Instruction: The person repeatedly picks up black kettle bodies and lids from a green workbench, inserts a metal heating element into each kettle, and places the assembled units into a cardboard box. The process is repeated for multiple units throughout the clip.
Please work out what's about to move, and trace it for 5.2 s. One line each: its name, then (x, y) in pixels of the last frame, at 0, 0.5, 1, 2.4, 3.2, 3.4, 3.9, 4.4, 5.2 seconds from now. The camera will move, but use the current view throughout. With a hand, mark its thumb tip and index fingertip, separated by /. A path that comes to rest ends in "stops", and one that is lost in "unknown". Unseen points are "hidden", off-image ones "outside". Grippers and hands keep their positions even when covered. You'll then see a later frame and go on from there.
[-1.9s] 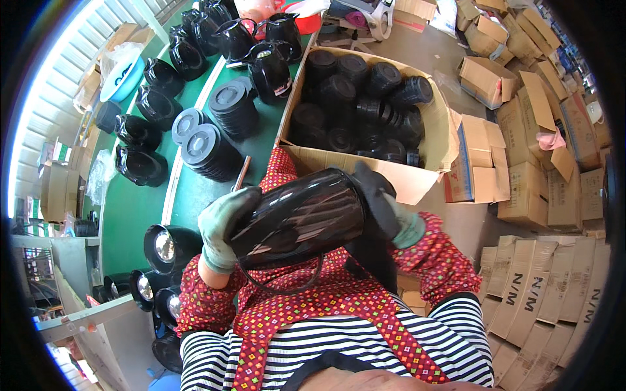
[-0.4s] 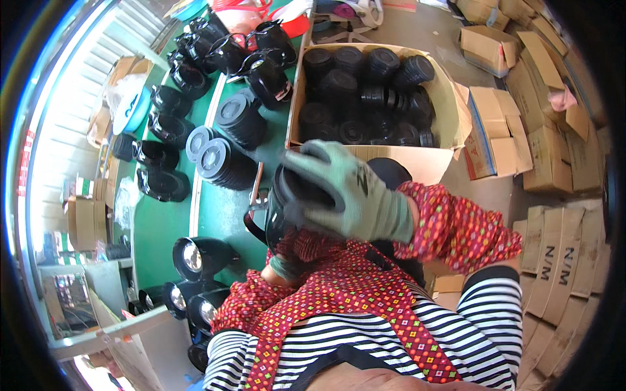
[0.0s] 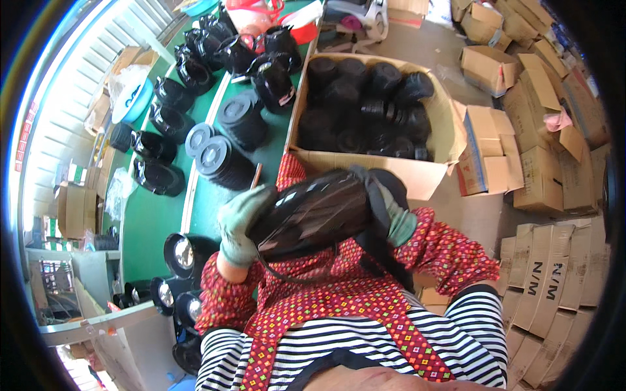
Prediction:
glossy black kettle body: (313, 215) (323, 211) (310, 233) (297, 215) (337, 219) (344, 217) (331, 220) (327, 200) (321, 165)
metal T-handle wrench: (256, 177) (256, 177) (256, 177) (256, 177) (256, 177) (256, 177) (272, 168) (325, 116) (328, 140)
left hand: (282, 226)/(268, 190) (286, 205)/(279, 182) (309, 216)/(319, 204) (303, 251)/(298, 206) (369, 275)/(389, 254) (287, 216)/(268, 179) (266, 208)/(260, 187) (334, 183)/(351, 151) (395, 204)/(396, 172)
right hand: (358, 165)/(335, 168) (368, 170)/(339, 165) (360, 284)/(314, 225) (322, 237)/(303, 209) (324, 179)/(328, 179) (343, 173)/(347, 172) (349, 194)/(341, 189) (325, 169)/(314, 158) (325, 174)/(309, 175)

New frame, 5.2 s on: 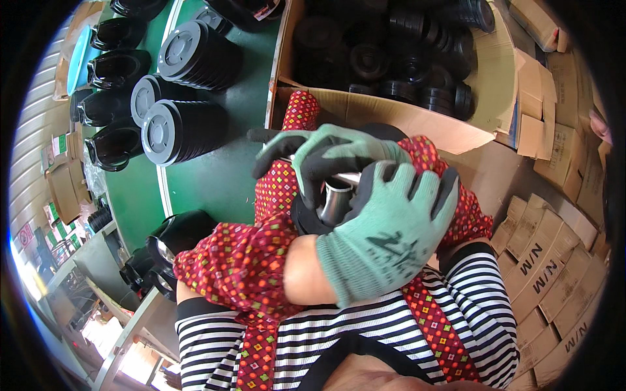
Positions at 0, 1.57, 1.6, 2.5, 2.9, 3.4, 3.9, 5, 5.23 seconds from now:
glossy black kettle body: (318, 215) (338, 244) (335, 252) (167, 249) (84, 215) (105, 143) stops
glossy black kettle body: (141, 264) (141, 264) (141, 264) (141, 264) (141, 264) (141, 264) (149, 254) (213, 312) (324, 206)
metal T-handle wrench: (335, 191) (339, 171) (335, 168) (242, 170) (219, 171) stops
left hand: (427, 237)/(444, 185) (317, 150)/(318, 130) (310, 149)/(308, 131) (198, 291)/(181, 268) (90, 216)/(94, 209) (107, 146)/(114, 147) (141, 242)/(135, 245) (207, 285)/(190, 281) (217, 255)/(181, 180)
right hand: (327, 185)/(300, 179) (361, 183)/(355, 125) (359, 195)/(352, 134) (239, 152)/(212, 136) (246, 172)/(234, 153) (256, 177)/(241, 162) (254, 173)/(241, 159) (255, 233)/(228, 174) (398, 166)/(356, 137)

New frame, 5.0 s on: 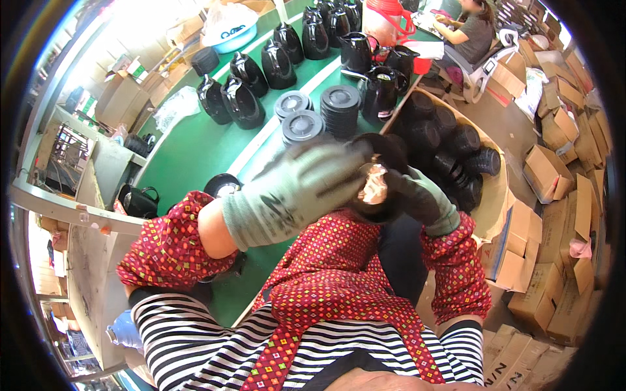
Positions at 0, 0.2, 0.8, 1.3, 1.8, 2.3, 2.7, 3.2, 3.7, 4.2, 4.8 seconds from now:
glossy black kettle body: (374, 178) (398, 203) (310, 209) (308, 205) (348, 214) (373, 219) (382, 227) (380, 222) (378, 226) (374, 232) (385, 215)
round black plastic base lid: (302, 126) (302, 126) (298, 127) (323, 130) (394, 209) (419, 228) (432, 240) (424, 236) (416, 235) (414, 240) (420, 230)
left hand: (320, 200)/(344, 174) (324, 198)/(324, 151) (316, 215)/(319, 195) (311, 220)/(313, 200) (332, 225)/(330, 198) (334, 213)/(334, 179) (344, 216)/(345, 165) (344, 217)/(337, 173) (335, 214)/(339, 188) (338, 229)/(349, 219) (341, 193)/(351, 174)
right hand: (390, 175)/(369, 159) (435, 198)/(416, 186) (317, 149)/(316, 123) (316, 150)/(322, 109) (385, 242)/(400, 181) (419, 239)/(426, 191) (439, 225)/(403, 202) (422, 246)/(417, 200) (426, 242)/(424, 200) (415, 268)/(416, 204) (429, 215)/(413, 195)

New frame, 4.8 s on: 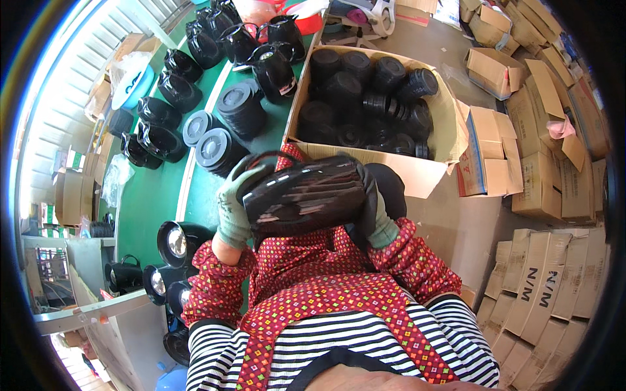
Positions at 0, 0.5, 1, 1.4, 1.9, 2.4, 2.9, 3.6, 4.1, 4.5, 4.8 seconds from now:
glossy black kettle body: (303, 197) (298, 231) (283, 199) (284, 204) (281, 207) (364, 195) (325, 226) (316, 203) (309, 185) (335, 196) (326, 198)
metal T-handle wrench: (240, 195) (240, 195) (240, 195) (240, 195) (240, 195) (240, 195) (255, 183) (285, 175) (321, 166) (323, 151) (321, 174)
round black plastic base lid: (363, 191) (342, 227) hidden hidden hidden hidden (320, 195) (314, 193) (310, 191) (338, 199) (329, 199)
left hand: (266, 191)/(267, 167) (311, 235)/(320, 221) (250, 191)/(246, 172) (264, 226)/(249, 163) (287, 236)/(283, 203) (284, 242)/(271, 208) (251, 205)/(244, 183) (341, 183)/(360, 158) (365, 225)/(372, 204) (286, 143)/(306, 161) (310, 178)/(309, 146)
right hand: (365, 172)/(340, 158) (347, 286)/(317, 240) (344, 195)/(343, 164) (312, 233)/(281, 188) (317, 229)/(293, 188) (384, 162)/(384, 146) (327, 200)/(322, 185) (317, 167)/(307, 160) (320, 186)/(310, 165) (341, 194)/(331, 169) (331, 191)/(331, 164)

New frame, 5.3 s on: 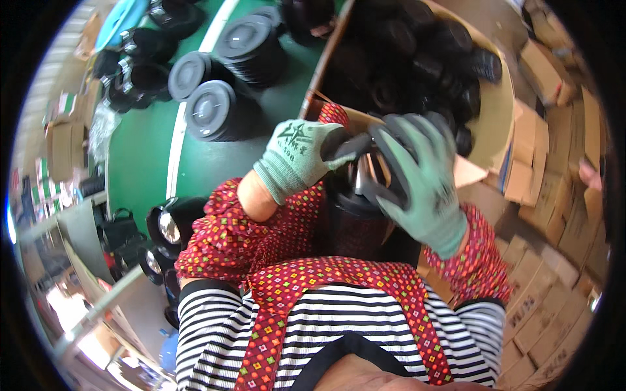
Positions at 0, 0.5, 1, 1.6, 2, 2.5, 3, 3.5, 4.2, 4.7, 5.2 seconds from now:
glossy black kettle body: (352, 220) (362, 204) (148, 189) (147, 107) stops
glossy black kettle body: (178, 223) (178, 223) (178, 223) (178, 223) (177, 222) (165, 210) (237, 224) (235, 214) (264, 229) (294, 229) (308, 234)
metal T-handle wrench: (364, 168) (266, 146) (261, 152) stops
round black plastic base lid: (208, 109) (208, 109) (208, 109) (208, 109) (208, 109) (208, 109) (208, 109) (217, 100) (285, 243) (372, 222) (380, 270)
left hand: (344, 154)/(336, 140) (266, 168)/(249, 156) (146, 238)/(140, 210) (141, 118)/(146, 122) (96, 176)/(97, 162) (190, 260)/(201, 242) (249, 227)/(243, 183) (244, 213)/(251, 180) (272, 215)/(287, 193) (269, 229)/(248, 197) (286, 217)/(289, 186)
right hand: (366, 193)/(382, 136) (410, 188)/(415, 160) (292, 132)/(267, 131) (226, 222)/(208, 200) (212, 232)/(182, 226) (205, 221)/(183, 211) (255, 261)/(248, 234) (222, 127)/(206, 87) (300, 283)/(273, 196) (379, 218)/(355, 160) (368, 293)/(369, 189)

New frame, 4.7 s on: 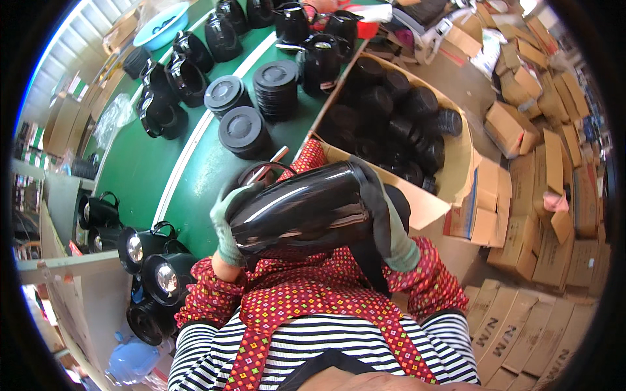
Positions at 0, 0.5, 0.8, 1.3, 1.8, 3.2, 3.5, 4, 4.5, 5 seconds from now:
glossy black kettle body: (298, 210) (300, 220) (298, 221) (304, 226) (300, 205) (304, 205) (307, 210) (366, 192) (353, 200) (362, 205)
round black plastic base lid: (363, 198) (371, 216) (382, 214) (374, 230) (375, 207) (381, 210) (387, 214) hidden hidden hidden
left hand: (273, 217)/(259, 187) (282, 221)/(286, 199) (291, 217)/(301, 205) (295, 211)/(305, 202) (282, 204)/(275, 178) (280, 207)/(272, 174) (287, 218)/(279, 175) (334, 269)/(331, 185) (330, 245)/(328, 203) (346, 250)/(326, 197)
right hand: (369, 187)/(348, 161) (369, 235)/(362, 166) (395, 215)/(379, 163) (368, 253)/(374, 176) (408, 199)/(360, 179) (411, 194)/(364, 172) (405, 196)/(376, 162) (362, 210)/(352, 167) (416, 191)/(376, 174) (436, 202)/(394, 170)

